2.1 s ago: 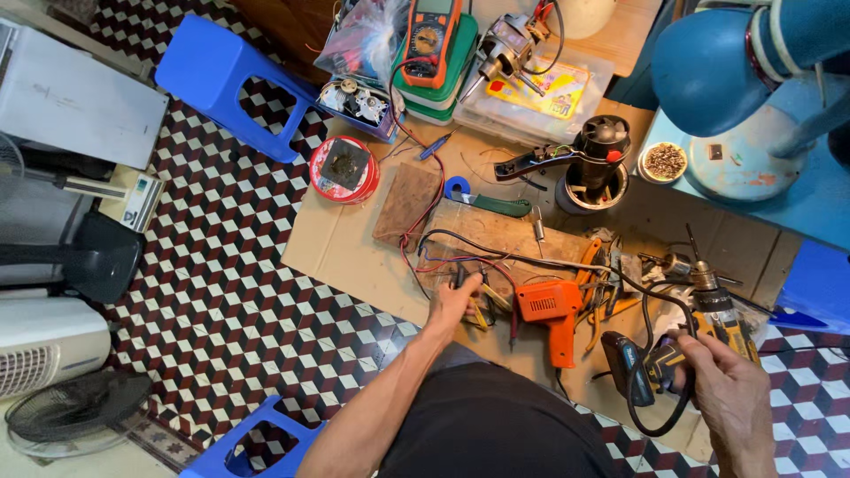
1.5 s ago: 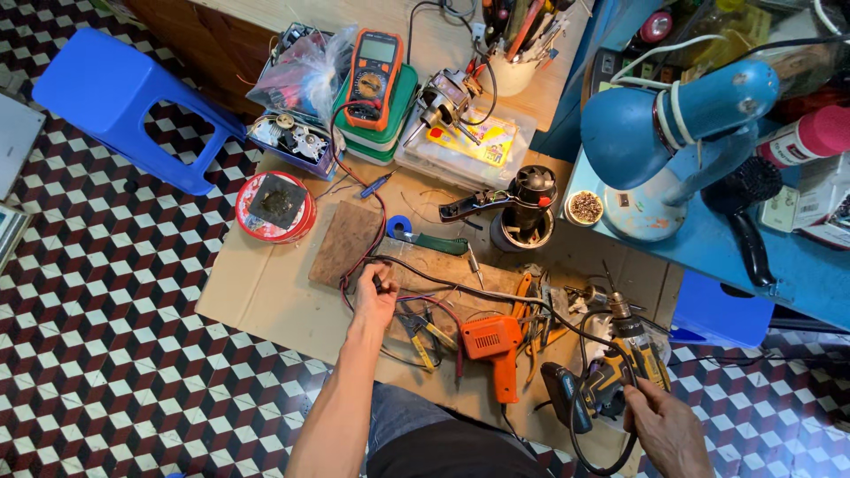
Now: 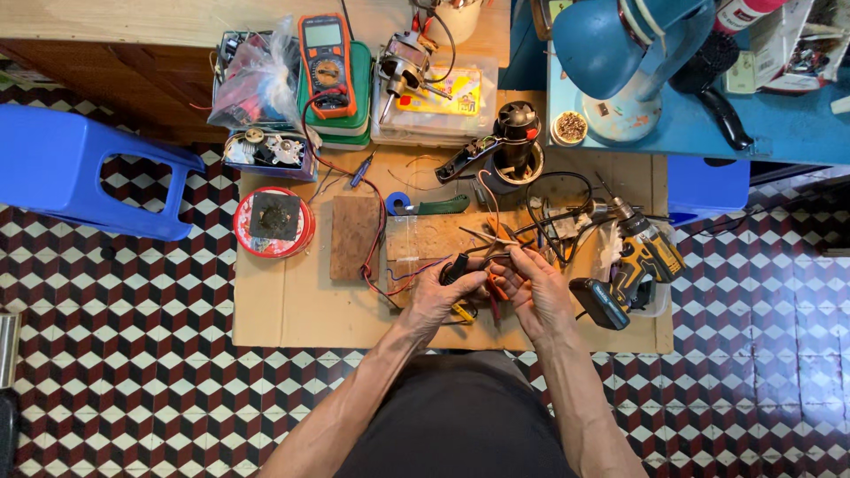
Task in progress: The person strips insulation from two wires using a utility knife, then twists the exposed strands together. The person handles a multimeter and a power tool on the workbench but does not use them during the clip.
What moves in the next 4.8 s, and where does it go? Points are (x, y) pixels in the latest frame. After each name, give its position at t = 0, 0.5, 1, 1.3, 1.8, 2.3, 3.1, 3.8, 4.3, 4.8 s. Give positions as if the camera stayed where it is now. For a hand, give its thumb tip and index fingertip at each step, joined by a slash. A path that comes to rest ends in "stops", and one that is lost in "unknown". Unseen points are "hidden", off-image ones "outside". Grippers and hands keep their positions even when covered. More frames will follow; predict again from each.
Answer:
black power cable: (542, 228) (537, 232) (536, 230) (537, 229) (529, 231) (488, 233) (482, 232) (492, 242) (487, 243) (484, 242)
small black plastic cord sleeve: (454, 270) (458, 274) (458, 274) (452, 272) (421, 267) (423, 266) (422, 265) (452, 271) (447, 272) (444, 269)
left hand: (478, 276)/(486, 267) (484, 281)/(483, 276) (482, 277)/(479, 271) (473, 272)/(476, 265) (441, 264)/(441, 264) (444, 258)/(445, 265) (441, 260)/(453, 261) (473, 271)/(475, 266) (467, 267)/(466, 265) (469, 260)/(472, 265)
right hand: (520, 251)/(513, 249) (501, 267)/(494, 270) (510, 264)/(503, 270) (501, 263)/(493, 268) (467, 280)/(461, 280) (459, 279)/(453, 292) (469, 291)/(460, 287) (508, 260)/(485, 274) (488, 272)/(480, 282) (475, 278)/(465, 287)

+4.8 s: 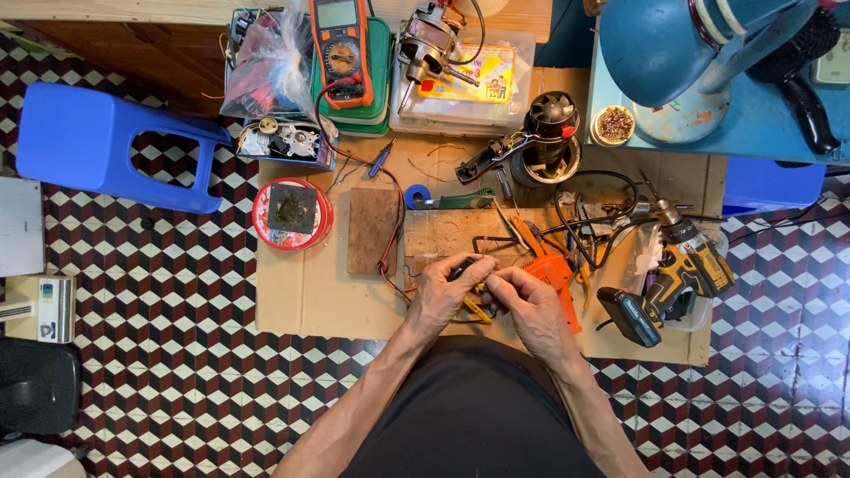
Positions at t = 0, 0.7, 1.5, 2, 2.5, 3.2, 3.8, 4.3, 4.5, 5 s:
black power cable: (507, 242) (503, 237) (504, 238) (504, 241) (560, 231) (603, 205) (595, 210) (591, 211) (553, 226) (546, 233)
small black plastic cord sleeve: (461, 270) (437, 264) (457, 264) (462, 267) (483, 242) (534, 222) (511, 225) (503, 227) (488, 234) hidden
left hand: (488, 262)/(492, 264) (459, 255)/(470, 253) (490, 266)/(491, 263) (488, 265)/(494, 272) (513, 237)/(515, 242) (550, 222)/(555, 190) (543, 219)/(537, 214) (535, 216)/(532, 215) (519, 225)/(518, 224) (487, 229)/(479, 227)
right hand: (495, 281)/(484, 288) (498, 288)/(496, 289) (509, 274)/(499, 281) (519, 273)/(505, 277) (547, 253)/(534, 248) (570, 216)/(568, 212) (564, 221)/(551, 218) (550, 226)/(546, 225) (536, 229)/(536, 206) (496, 230)/(498, 239)

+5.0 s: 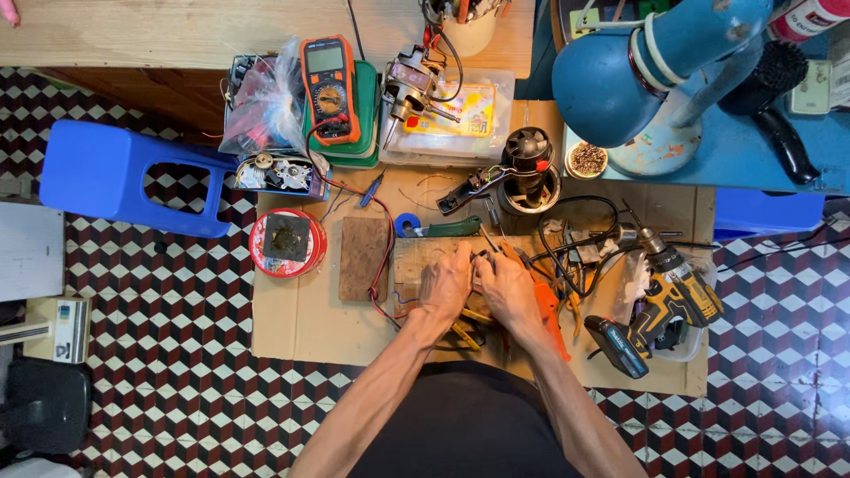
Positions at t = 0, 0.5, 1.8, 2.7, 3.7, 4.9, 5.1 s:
black power cable: (531, 262) (496, 264) (454, 280) (466, 304) (469, 320) (461, 302) (461, 302)
short thin tan wire: hidden hidden hidden (466, 278) (461, 297) (416, 250) (405, 251)
left hand: (473, 257)/(465, 255) (459, 237)/(467, 244) (437, 206)/(444, 221) (460, 273)/(464, 284) (456, 312)/(456, 300) (416, 257)/(421, 270) (408, 253)/(409, 259)
right hand: (482, 258)/(485, 267) (487, 270)/(480, 282) (448, 289)/(445, 282) (477, 262)/(472, 263) (492, 279)/(473, 279) (527, 264)/(526, 256) (504, 300)/(503, 292)

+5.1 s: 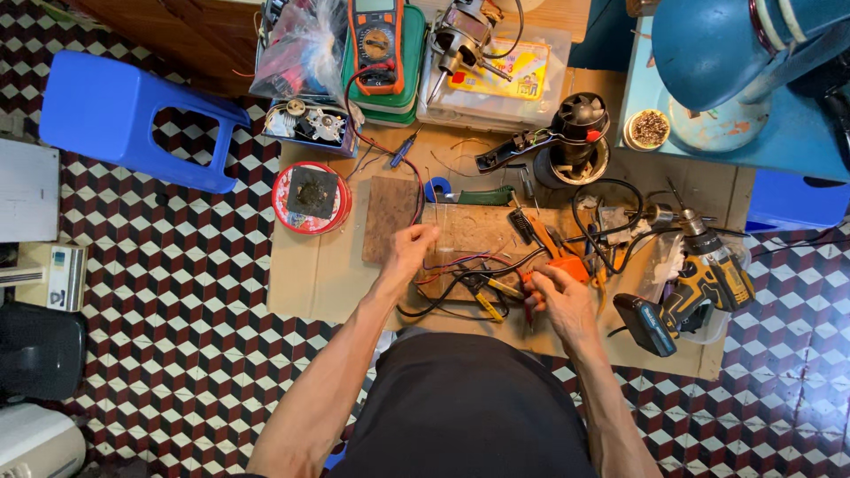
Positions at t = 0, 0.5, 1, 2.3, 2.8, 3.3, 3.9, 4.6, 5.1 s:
black power cable: (491, 275) (508, 274) (554, 271) (404, 258) (429, 379) (480, 281) (464, 296) stops
short thin tan wire: (436, 219) (452, 226) stops
left hand: (445, 220)/(443, 227) (490, 273)/(488, 263) (547, 289)/(548, 274) (236, 235)/(226, 228) (403, 379)/(392, 368) (451, 343)/(451, 333) (464, 310)/(467, 303) (423, 270)/(432, 273) (393, 252)/(405, 259)
right hand: (537, 275)/(534, 268) (573, 315)/(570, 308) (572, 235)/(526, 236) (624, 280)/(603, 280) (549, 270)/(525, 277) (517, 308)/(509, 268) (505, 271)/(484, 285) (622, 307)/(606, 305) (505, 320)/(506, 316)

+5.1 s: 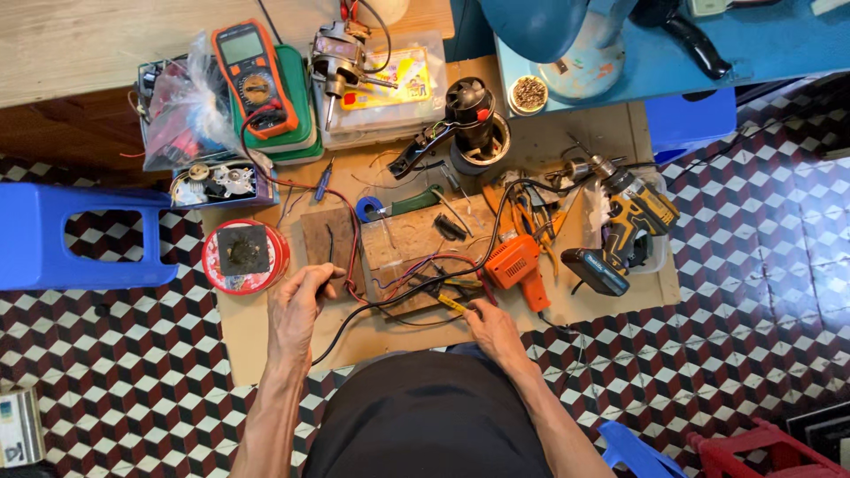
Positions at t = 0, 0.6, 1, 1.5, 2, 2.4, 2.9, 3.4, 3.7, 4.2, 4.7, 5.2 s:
black power cable: (405, 295) (417, 292) (423, 290) (429, 286) (463, 277) (452, 272) (426, 265) (390, 269) (382, 272) (377, 261) (395, 244) (393, 242)
orange soldering gun: (517, 264) (517, 264) (518, 263) (508, 279) (639, 344) (630, 295) (623, 299) stops
short thin tan wire: (386, 232) (386, 232) (386, 232) (386, 232) (386, 232) (386, 232) (386, 232) (376, 216) (384, 219) (473, 229) (478, 194) (478, 192)
left hand: (325, 270)/(341, 274) (329, 271)/(324, 264) (332, 281)/(333, 279) (402, 285)/(405, 276) (422, 285)/(427, 268) (404, 280)/(410, 270) (360, 280)/(363, 273) (337, 271)/(344, 267) (343, 249)/(351, 249) (458, 215)/(460, 218) (473, 190)/(469, 195) (475, 182)/(473, 186)
right hand: (463, 304)/(465, 300) (521, 287)/(525, 283) (519, 293)/(546, 269) (518, 314)/(538, 295) (602, 365)/(626, 376) (602, 315)/(616, 308) (510, 305)/(512, 301) (369, 217)/(383, 212) (371, 214)/(381, 217) (494, 235)/(489, 236) (515, 188)/(508, 188) (515, 183)/(509, 186)

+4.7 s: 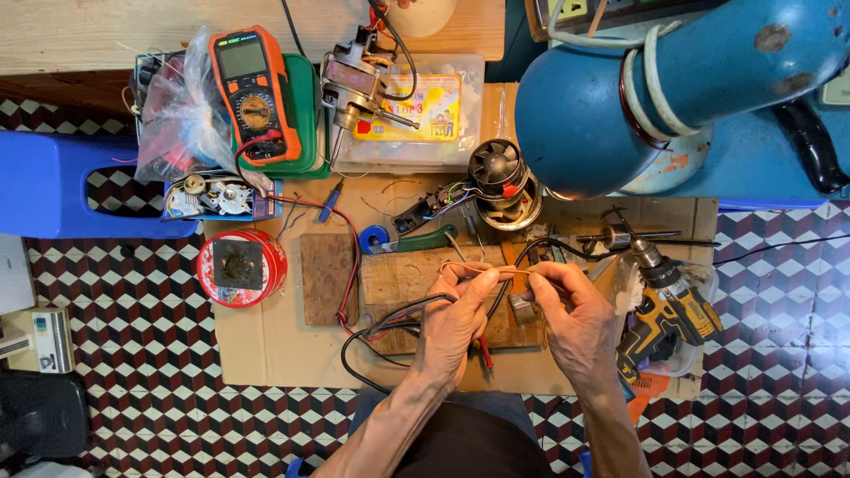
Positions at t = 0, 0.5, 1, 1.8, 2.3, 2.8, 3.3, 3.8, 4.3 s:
short thin tan wire: (494, 268) (494, 266) (492, 269) (485, 275) (480, 274) (504, 277) (519, 265) (526, 267) (526, 268)
left hand: (486, 277)/(481, 274) (489, 271)/(488, 266) (498, 277)/(495, 265) (480, 282)/(476, 275) (507, 329)/(507, 327) (512, 286)/(518, 276) (509, 277)/(509, 267) (525, 279)/(518, 270) (523, 278)/(517, 272)
right hand: (538, 280)/(530, 273) (539, 273)/(532, 270) (527, 281)/(525, 275) (531, 274)/(522, 269) (527, 272)/(520, 267) (532, 275)/(521, 262) (551, 259)/(536, 254) (544, 270)/(533, 262) (544, 275)/(534, 263)

